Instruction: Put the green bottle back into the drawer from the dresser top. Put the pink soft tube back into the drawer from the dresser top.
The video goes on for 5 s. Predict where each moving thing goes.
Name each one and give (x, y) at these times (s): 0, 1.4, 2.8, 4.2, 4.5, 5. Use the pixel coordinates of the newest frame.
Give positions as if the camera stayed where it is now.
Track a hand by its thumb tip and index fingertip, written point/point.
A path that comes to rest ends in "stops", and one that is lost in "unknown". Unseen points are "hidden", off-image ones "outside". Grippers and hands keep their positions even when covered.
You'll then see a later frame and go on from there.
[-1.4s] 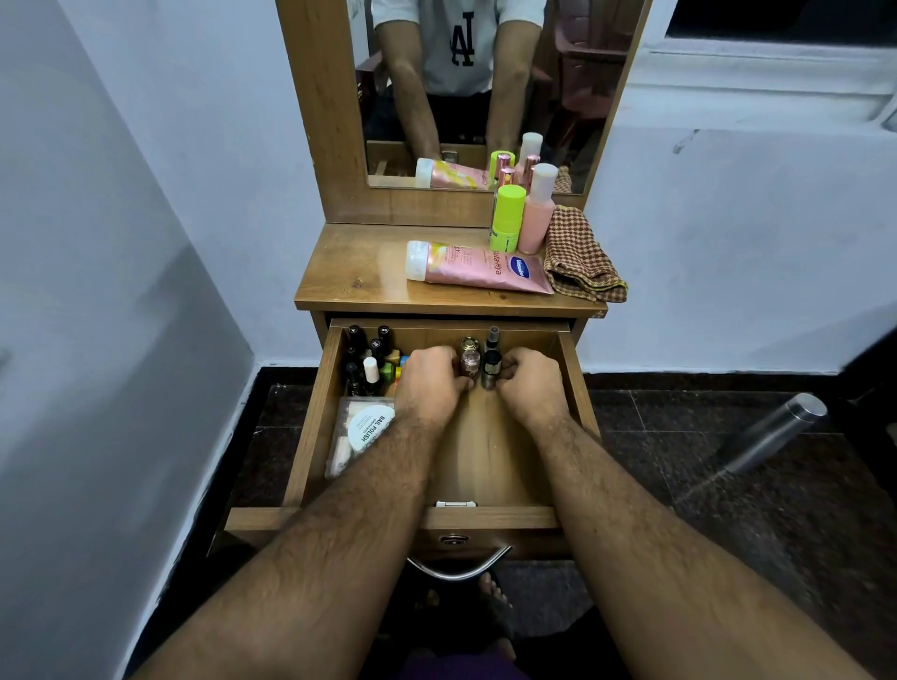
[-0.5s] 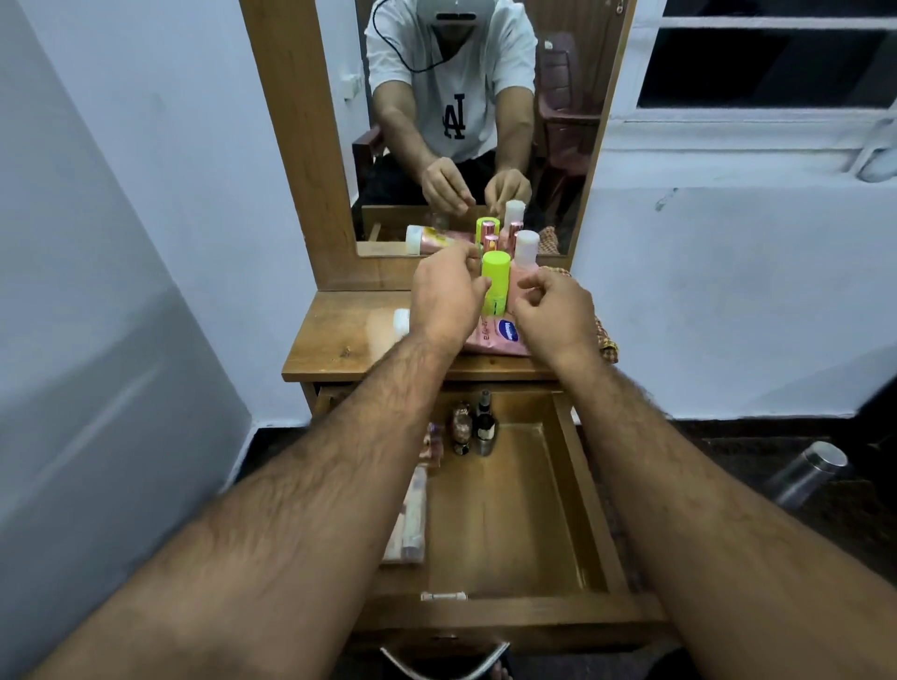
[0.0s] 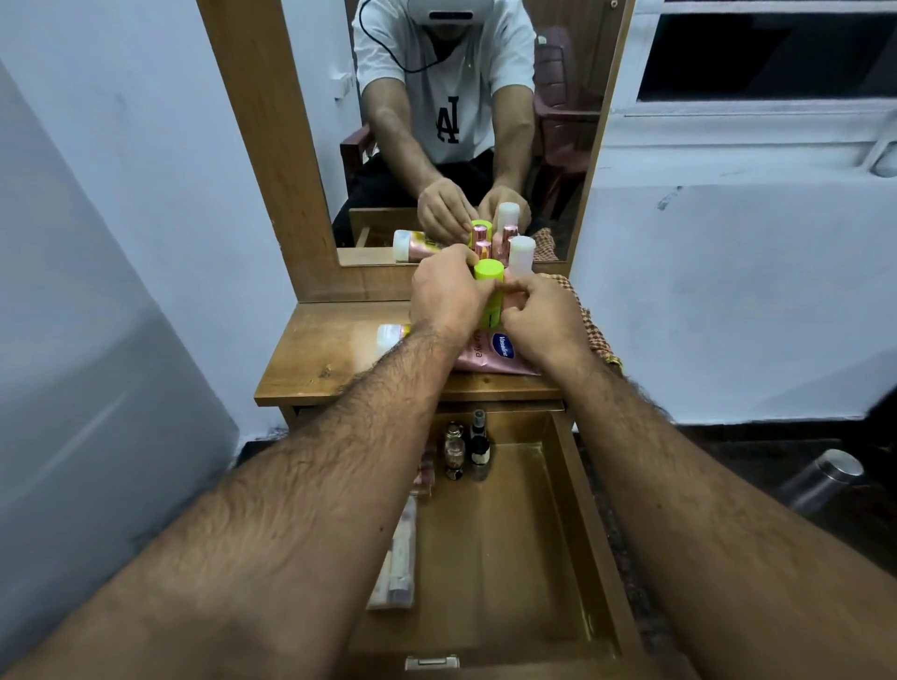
lime green bottle: (489, 292) (519, 443) stops
pink Vaseline tube: (474, 352) (474, 352) (474, 352) (474, 352) (442, 348) (430, 341)
left hand: (496, 272)/(473, 254) (497, 488)/(512, 444) (502, 486)/(510, 438) (437, 302)/(434, 277) (435, 346)/(421, 305) (404, 362)/(403, 295)
right hand: (507, 305)/(497, 281) (528, 453)/(529, 437) (539, 446)/(529, 429) (531, 315)/(531, 308) (467, 364)/(466, 306) (463, 363)/(452, 309)

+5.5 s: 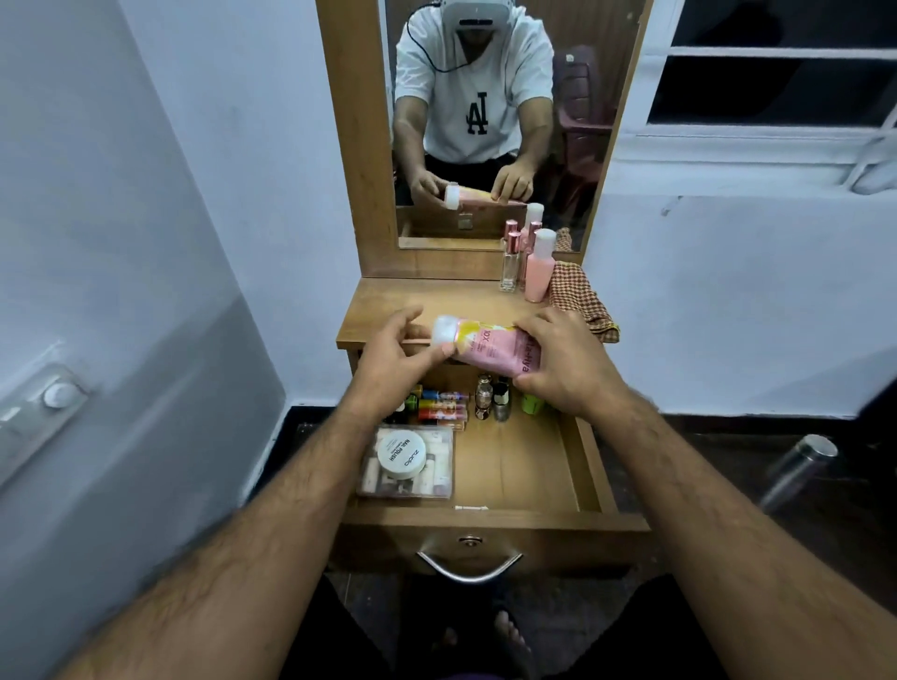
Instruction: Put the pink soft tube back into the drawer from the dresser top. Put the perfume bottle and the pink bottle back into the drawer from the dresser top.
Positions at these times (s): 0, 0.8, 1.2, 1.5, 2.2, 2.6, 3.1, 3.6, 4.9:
pink Vaseline tube: (485, 345) (484, 433) (508, 407) (484, 450) (485, 489) (485, 491) (486, 491) (493, 493) (493, 493)
left hand: (449, 344)/(423, 306) (455, 375)/(451, 353) (474, 437)/(474, 419) (447, 460)/(453, 448) (449, 474)/(450, 467) (444, 474)/(453, 465) (446, 468)/(452, 451) (491, 355)/(490, 344) (509, 263)/(496, 247)
right hand: (512, 372)/(515, 317) (478, 441)/(485, 405) (507, 414)/(519, 399) (536, 409)/(558, 401) (517, 481)/(527, 474) (531, 473)/(533, 473) (538, 453)/(535, 455) (548, 357)/(549, 359) (538, 269)/(545, 257)

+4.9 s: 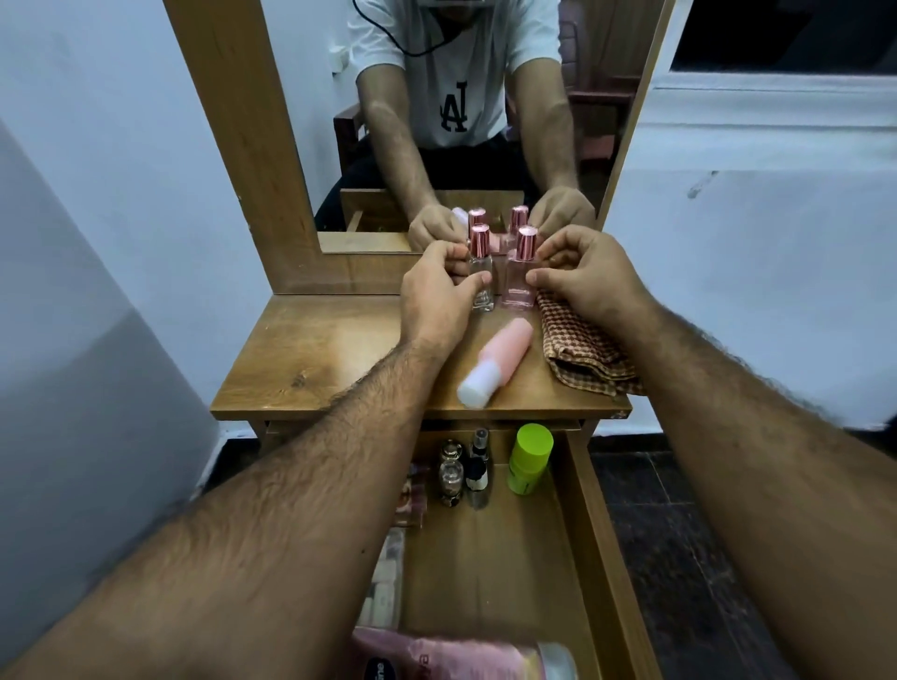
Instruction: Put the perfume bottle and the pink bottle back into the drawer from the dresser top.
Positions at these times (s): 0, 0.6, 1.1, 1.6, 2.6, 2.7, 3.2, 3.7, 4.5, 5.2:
clear perfume bottle with pink cap: (481, 269) (437, 261) (398, 446) (439, 561) (449, 577) stops
pink glass perfume bottle: (521, 271) (524, 255) (512, 458) (490, 578) (483, 574) stops
pink bottle with white cap: (498, 360) (498, 360) (498, 360) (498, 360) (498, 360) (498, 360) (498, 360) (489, 367) (535, 544) (528, 560)
left hand: (485, 272)/(465, 248) (447, 266)/(422, 243) (410, 447)/(383, 409) (444, 551)/(428, 542) (457, 560)/(433, 565) (455, 563)/(431, 565) (445, 480)/(417, 466) (478, 392)/(455, 401) (483, 539)/(481, 547) (460, 576)/(466, 556)
right hand: (527, 280)/(537, 263) (530, 258)/(544, 243) (519, 448)/(540, 435) (494, 554)/(509, 562) (495, 560)/(499, 556) (491, 566)/(497, 555) (520, 487)/(516, 473) (536, 418)/(528, 357) (530, 553)/(553, 541) (544, 544)/(543, 543)

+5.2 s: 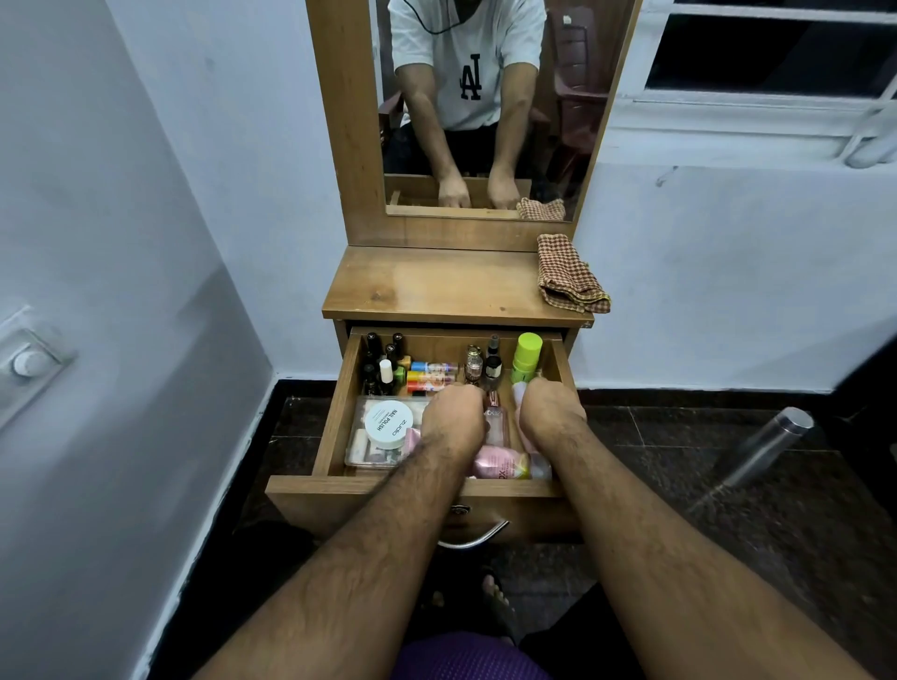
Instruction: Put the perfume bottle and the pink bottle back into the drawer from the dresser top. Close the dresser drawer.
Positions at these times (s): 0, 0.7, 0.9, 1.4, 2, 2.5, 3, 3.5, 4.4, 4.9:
wooden drawer with metal handle: (460, 508) (460, 508) (460, 508) (460, 508) (460, 508) (460, 508) (460, 508) (460, 508) (456, 488) (457, 426)
left hand: (479, 419)/(483, 410) (473, 423)/(474, 416) (476, 423)/(474, 418) (477, 425)/(473, 417) (479, 427)/(473, 418) (478, 427)/(472, 418) (488, 396)/(476, 391) (461, 422)/(445, 389) (439, 495)/(406, 419) (437, 427)/(410, 365)
right hand: (533, 402)/(533, 404) (518, 407)/(525, 415) (524, 411)/(521, 401) (531, 411)/(528, 394) (524, 407)/(531, 403) (522, 407)/(528, 402) (519, 373)/(521, 377) (525, 392)/(531, 378) (508, 470)/(540, 408) (505, 410)/(529, 359)

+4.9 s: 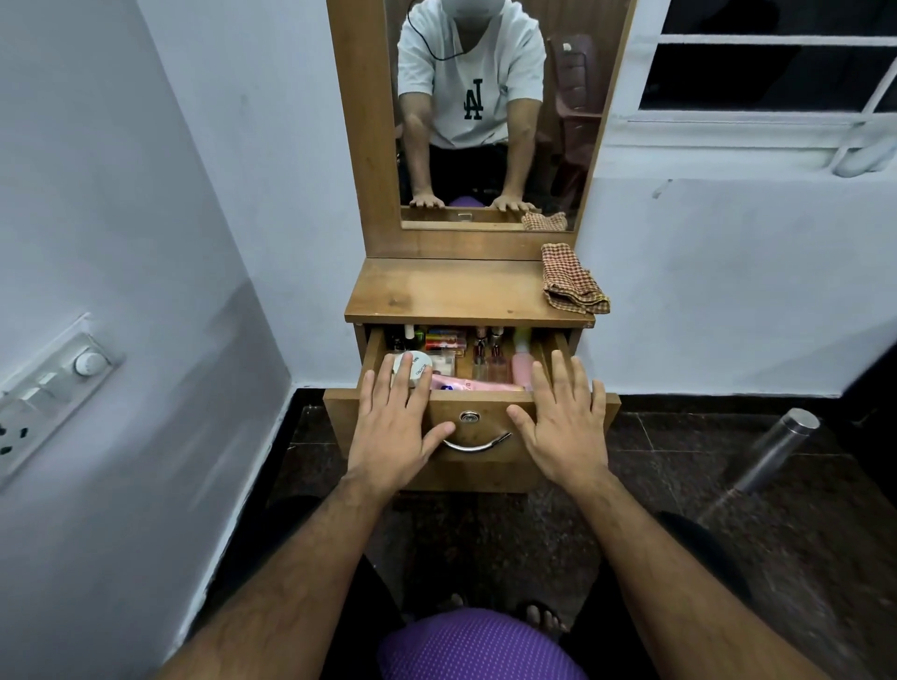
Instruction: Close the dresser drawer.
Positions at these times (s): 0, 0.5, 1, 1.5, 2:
wooden drawer with metal handle: (469, 418) (470, 373) (469, 366) (468, 352) (468, 343)
left hand: (452, 417)/(426, 362) (440, 396)/(406, 346) (440, 387)/(404, 345) (442, 371)/(406, 332) (444, 367)/(409, 328)
right hand: (514, 400)/(535, 356) (512, 367)/(539, 325) (483, 408)/(524, 364) (479, 386)/(522, 336) (478, 377)/(515, 336)

